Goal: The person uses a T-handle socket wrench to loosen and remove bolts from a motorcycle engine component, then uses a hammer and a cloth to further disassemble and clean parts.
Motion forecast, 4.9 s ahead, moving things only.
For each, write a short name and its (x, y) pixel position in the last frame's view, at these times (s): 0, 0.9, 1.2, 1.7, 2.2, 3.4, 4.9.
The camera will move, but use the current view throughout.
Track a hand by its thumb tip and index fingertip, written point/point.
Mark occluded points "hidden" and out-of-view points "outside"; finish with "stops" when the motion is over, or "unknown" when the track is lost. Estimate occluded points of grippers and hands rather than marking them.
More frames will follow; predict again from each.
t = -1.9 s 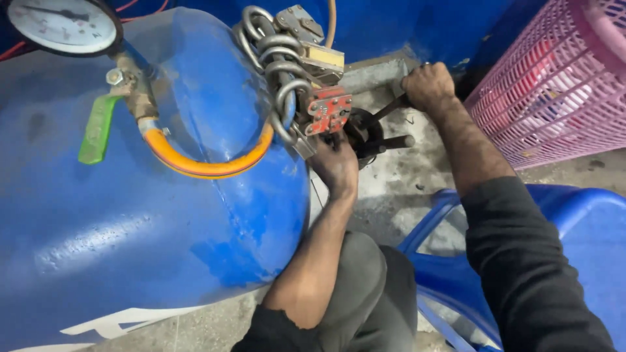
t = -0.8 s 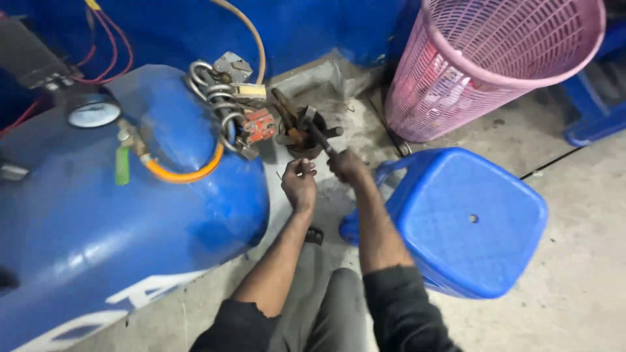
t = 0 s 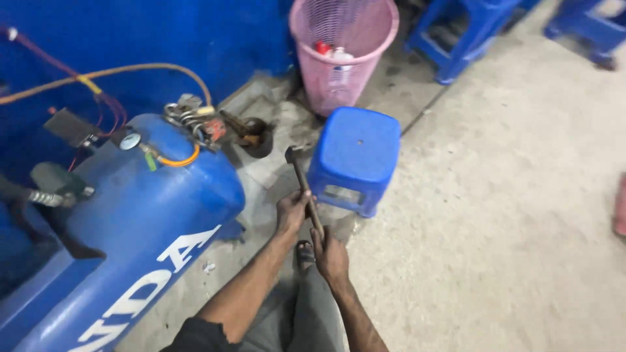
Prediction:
wooden-handled hammer: (305, 191) outside outside outside hidden hidden hidden
left hand: (312, 190)/(314, 193) outside outside outside unknown
right hand: (313, 228)/(320, 233) outside outside outside unknown

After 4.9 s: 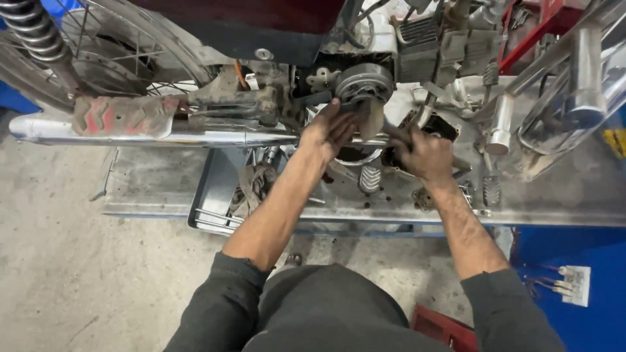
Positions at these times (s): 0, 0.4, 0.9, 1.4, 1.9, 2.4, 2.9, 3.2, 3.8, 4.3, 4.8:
wooden-handled hammer: (396, 134) (391, 130) (391, 133) (395, 150) (379, 213) (377, 202) stops
dirty gray-brown cloth: (256, 186) (256, 186) (256, 186) (256, 186) (256, 186) (256, 186) (256, 186) (254, 182) (188, 168) stops
T-handle socket wrench: hidden hidden hidden hidden hidden hidden hidden hidden (263, 191) (275, 217) (342, 199)
short steel socket: hidden hidden hidden hidden hidden hidden hidden hidden hidden (271, 179) (333, 127)
left hand: (337, 99)/(340, 105) (335, 97)/(337, 104) (337, 95)/(339, 103) (338, 97)/(342, 104) (338, 97)/(343, 105) (343, 98)/(344, 105) (342, 107)/(341, 117) (288, 187)/(276, 168) (230, 184)/(232, 183) (270, 186)/(274, 192) (328, 150)/(340, 157)
right hand: (396, 145)/(411, 146) (384, 141)/(403, 131) (386, 141)/(403, 140) (389, 159)/(406, 158) (373, 216)/(386, 222) (364, 198)/(373, 191) (332, 194)/(336, 192) (300, 197)/(304, 185) (274, 197)/(281, 196) (293, 224)/(296, 219) (407, 215)/(412, 213)

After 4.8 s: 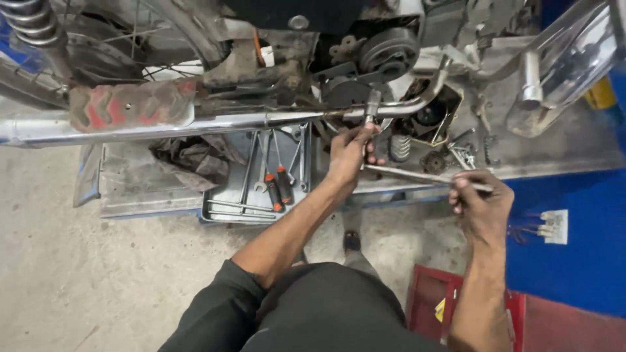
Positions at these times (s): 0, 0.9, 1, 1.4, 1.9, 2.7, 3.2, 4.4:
T-handle socket wrench: (386, 171) (422, 132) (420, 133) (417, 135) (429, 122) (432, 117) (462, 106) (475, 97)
short steel socket: (374, 100) (403, 69) (400, 68) (398, 67) (396, 67) (397, 67) (414, 62) (422, 51)
left hand: (371, 124)/(380, 130) (401, 72)/(414, 83) (400, 67)/(413, 79) (399, 60)/(411, 74) (395, 63)/(408, 72) (396, 63)/(412, 73) (462, 120)/(436, 124) (464, 117)/(439, 121)
right hand: (455, 179)/(458, 177) (505, 124)/(488, 128) (497, 126)/(481, 130) (489, 131)/(474, 136) (557, 80)/(528, 91) (581, 68)/(538, 84) (580, 52)/(536, 81) (581, 27)/(561, 80)

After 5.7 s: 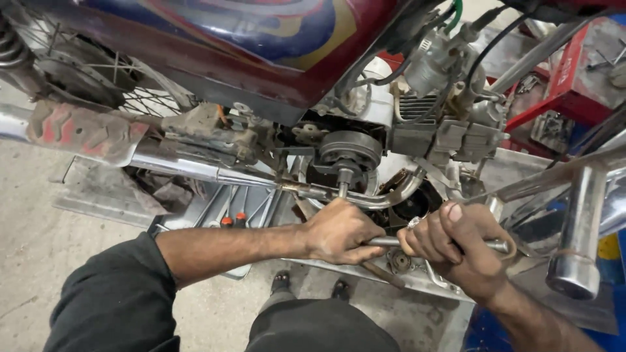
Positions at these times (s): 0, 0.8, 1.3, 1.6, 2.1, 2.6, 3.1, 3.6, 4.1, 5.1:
T-handle socket wrench: (381, 242) (365, 241) (332, 232) (277, 225) (318, 242) (332, 234) (329, 231) (344, 236) (357, 239) (340, 218)
left hand: (383, 248)/(366, 251) (376, 246)/(369, 251) (301, 192)/(320, 204) (295, 203)/(314, 211) (263, 212)/(289, 229) (310, 217)/(312, 226) (289, 221)/(299, 227) (332, 233)/(353, 244) (319, 232)/(317, 254) (352, 179)/(356, 186)
right hand: (506, 260)/(456, 259) (396, 196)/(424, 252) (169, 216)/(213, 220) (270, 213)/(279, 185) (334, 194)/(326, 209) (346, 182)/(328, 196) (346, 181)/(327, 193) (364, 185)/(322, 196) (349, 215)/(334, 216) (324, 213)/(323, 217)

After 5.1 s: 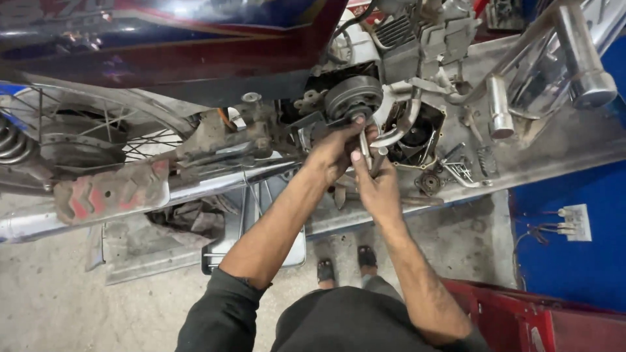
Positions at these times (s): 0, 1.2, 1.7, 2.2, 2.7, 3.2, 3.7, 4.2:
T-handle socket wrench: (369, 159) (272, 196) (264, 197) stops
short steel socket: (359, 119) (358, 120) (362, 121) (355, 119) (356, 119) (358, 122) (357, 120) (373, 151)
left hand: (365, 118)/(370, 125) (363, 118)/(364, 125) (367, 117)/(367, 126) (349, 111)/(359, 129) (350, 113)/(359, 125) (348, 113)/(357, 127) (346, 115)/(353, 132) (343, 126)/(353, 131)
right hand: (357, 157)/(356, 163) (322, 183)/(323, 179) (370, 117)/(363, 139) (354, 116)/(349, 132) (354, 117)/(358, 135) (357, 120)/(357, 129) (354, 117)/(358, 125) (381, 154)/(384, 158)

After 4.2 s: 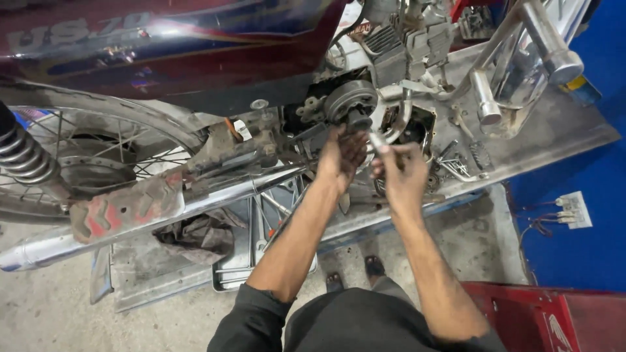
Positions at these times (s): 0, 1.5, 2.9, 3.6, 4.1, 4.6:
short steel socket: (377, 142) (361, 121) stops
left hand: (345, 125)/(354, 129) (348, 131)/(354, 138) (358, 113)/(356, 131) (360, 110)/(361, 119) (351, 114)/(357, 125) (352, 115)/(358, 125)
right hand: (385, 143)/(387, 148) (363, 117)/(364, 125) (364, 117)/(362, 127) (352, 133)/(360, 129) (353, 129)/(361, 127) (368, 116)/(370, 126)

